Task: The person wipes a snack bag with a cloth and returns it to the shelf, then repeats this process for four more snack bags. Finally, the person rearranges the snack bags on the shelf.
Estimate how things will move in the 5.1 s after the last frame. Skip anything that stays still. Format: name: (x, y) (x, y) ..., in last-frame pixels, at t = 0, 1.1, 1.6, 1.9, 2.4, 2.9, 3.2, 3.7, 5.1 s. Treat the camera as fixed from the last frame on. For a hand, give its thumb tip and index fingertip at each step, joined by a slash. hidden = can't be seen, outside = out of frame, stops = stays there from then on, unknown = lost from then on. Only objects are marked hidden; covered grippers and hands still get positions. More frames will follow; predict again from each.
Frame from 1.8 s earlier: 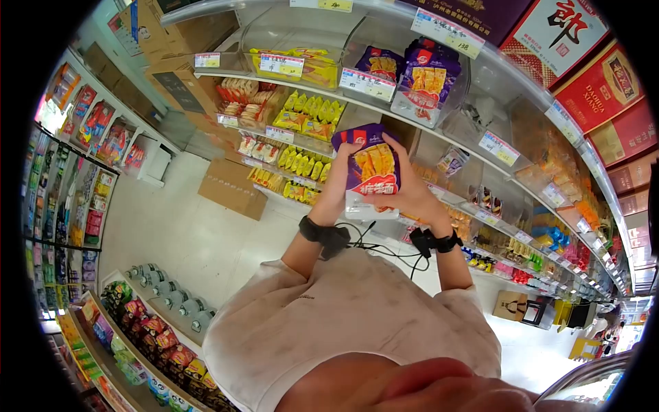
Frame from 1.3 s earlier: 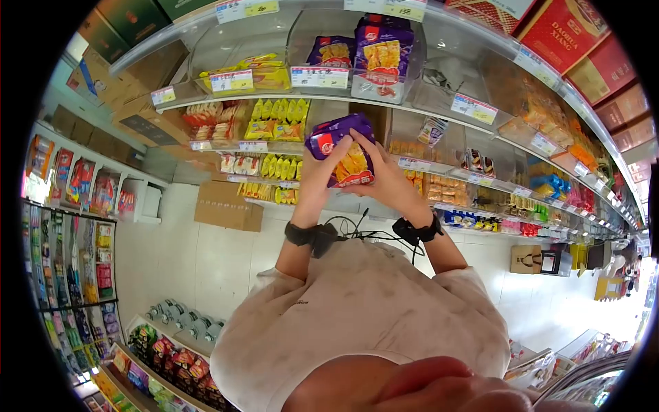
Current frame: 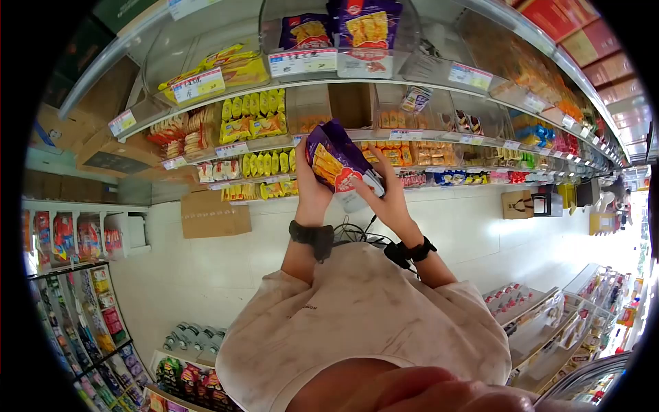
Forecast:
stack of purple snack bags: (341, 162) (408, 159) (368, 127) (352, 107) (356, 94) (361, 97) (355, 91) (357, 95) (350, 99)
left hand: (304, 137)/(323, 129) (401, 150)/(399, 144) (366, 115)/(355, 107) (349, 94)/(338, 87) (361, 86)/(353, 80) (371, 102)/(358, 83) (365, 91)/(352, 77) (361, 102)/(354, 83) (346, 94)/(347, 72)
right hand: (356, 183)/(368, 150) (419, 168)/(416, 167) (391, 157)/(385, 147) (367, 140)/(367, 130) (344, 112)/(359, 101) (335, 122)/(347, 114) (334, 123)/(344, 128) (340, 122)/(348, 107) (338, 119)/(345, 109)

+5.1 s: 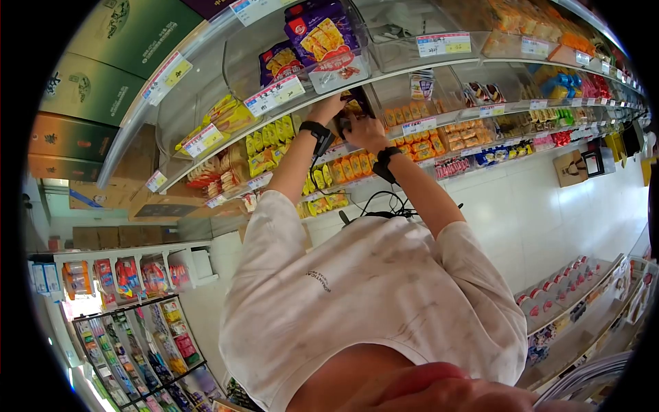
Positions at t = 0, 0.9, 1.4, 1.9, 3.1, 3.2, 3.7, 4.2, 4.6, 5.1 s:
left hand: (348, 102)/(342, 81) (338, 108)/(336, 90) (348, 107)/(345, 88) (332, 102)/(327, 87) (345, 105)/(347, 99) (345, 107)/(348, 101) (342, 104)/(343, 95) (347, 119)/(345, 102) (350, 125)/(357, 113) (323, 38)/(281, 21)
right hand: (346, 128)/(353, 117) (346, 129)/(357, 134) (344, 127)/(349, 123) (346, 132)/(355, 133) (345, 131)/(350, 131) (344, 133)/(350, 133) (345, 139)/(347, 133) (344, 135)/(351, 128) (356, 132)/(351, 125) (389, 134)/(379, 130)

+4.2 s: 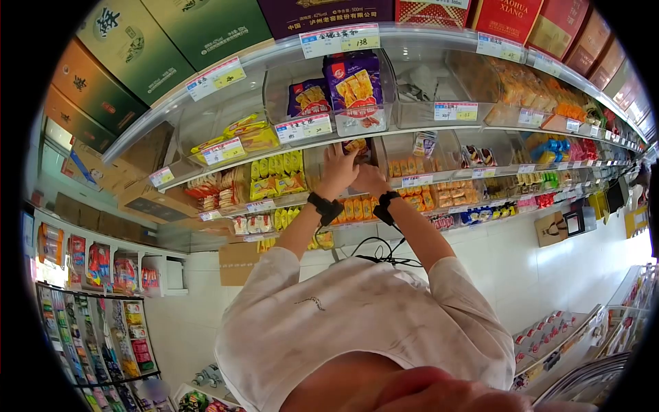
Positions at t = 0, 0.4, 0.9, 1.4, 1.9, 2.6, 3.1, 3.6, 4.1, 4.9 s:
purple and white snack bag: (356, 95) (356, 95) (358, 92) (355, 100) (379, 130) (432, 164) (440, 173) (432, 170) (434, 162) (420, 154)
purple and white snack bag: hidden hidden hidden hidden (369, 85) (362, 94) (379, 95) (419, 139) (419, 164) (405, 173)
left hand: (355, 163)/(356, 148) (369, 169)/(377, 160) (361, 87)/(329, 62) (352, 100)/(337, 86) (353, 135)/(360, 124) (362, 83)/(327, 64) (363, 94)/(357, 83) (414, 156)/(404, 132) (430, 163)/(420, 152) (411, 164)/(400, 148)
right hand: (348, 178)/(355, 173) (365, 177)/(361, 170) (400, 183)/(391, 178) (416, 187)/(407, 182) (426, 155)/(450, 124) (440, 170)/(434, 163) (455, 177)/(453, 168) (448, 177)/(457, 154) (433, 180)/(442, 161) (430, 178)/(443, 177)

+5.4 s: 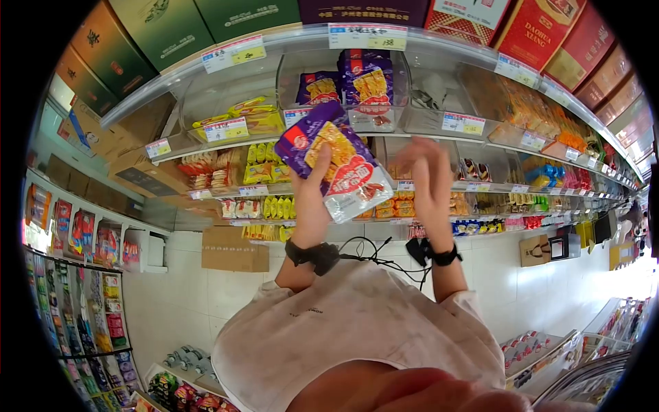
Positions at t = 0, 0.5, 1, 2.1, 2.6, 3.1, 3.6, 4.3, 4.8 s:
purple and white snack bag: (335, 163) (287, 180) (291, 181) (306, 184) (369, 188) (406, 211) hidden hidden hidden
purple and white snack bag: (369, 91) (369, 92) (370, 90) (373, 98) (426, 193) (422, 222) (391, 211) (369, 184) (364, 180)
left hand: (324, 146)/(316, 141) (280, 164)/(279, 155) (284, 166)/(284, 158) (300, 171)/(302, 161) (372, 181)/(378, 180) (414, 222)/(426, 218) (392, 210)/(399, 200) (380, 183)/(372, 166) (365, 192)/(368, 163)
right hand: (411, 162)/(415, 141) (357, 72)/(353, 48) (366, 78)/(358, 47) (373, 92)/(371, 78) (452, 181)/(461, 154) (438, 209)/(445, 191) (409, 194)/(420, 169) (371, 212)/(390, 173) (378, 199)/(382, 186)

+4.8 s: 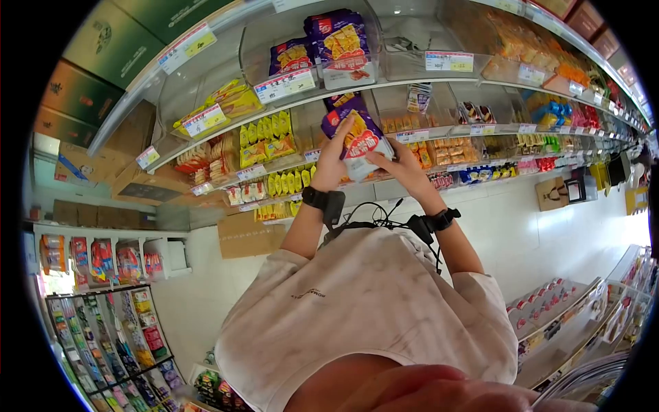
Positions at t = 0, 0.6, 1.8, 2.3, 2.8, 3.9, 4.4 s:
purple and white snack bag: (357, 138) (342, 114) (348, 110) stops
left hand: (358, 151)/(355, 119) (333, 104)/(333, 94) (347, 111)/(340, 89) (343, 110)/(341, 91) (339, 106)/(343, 93) (339, 118)/(337, 105) (334, 85)/(343, 83)
right hand: (372, 155)/(375, 141) (354, 123)/(364, 112) (368, 101)/(347, 105) (363, 101)/(346, 105) (355, 105)/(347, 108) (350, 106)/(350, 106) (365, 120)/(352, 119)

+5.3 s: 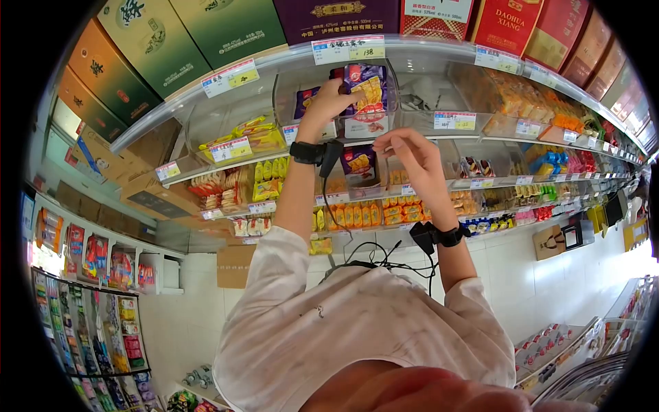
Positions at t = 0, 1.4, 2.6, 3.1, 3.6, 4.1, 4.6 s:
purple and white snack bag: (366, 98) (361, 161) (449, 175) (447, 174) (419, 164) (381, 182) (363, 162)
purple and white snack bag: hidden (349, 93) (365, 102) (356, 90) (394, 155) (366, 173) (356, 157)
left hand: (362, 93)/(353, 90) (345, 149)/(343, 137) (360, 79)/(334, 72) (340, 67)/(340, 60) (426, 171)/(416, 156) (381, 192)/(379, 182) (356, 169)/(351, 153)
right hand: (397, 139)/(383, 140) (363, 162)/(363, 143) (467, 180)/(462, 169) (466, 177)/(460, 166) (425, 174)/(435, 154) (385, 189)/(386, 169) (364, 169)/(371, 150)

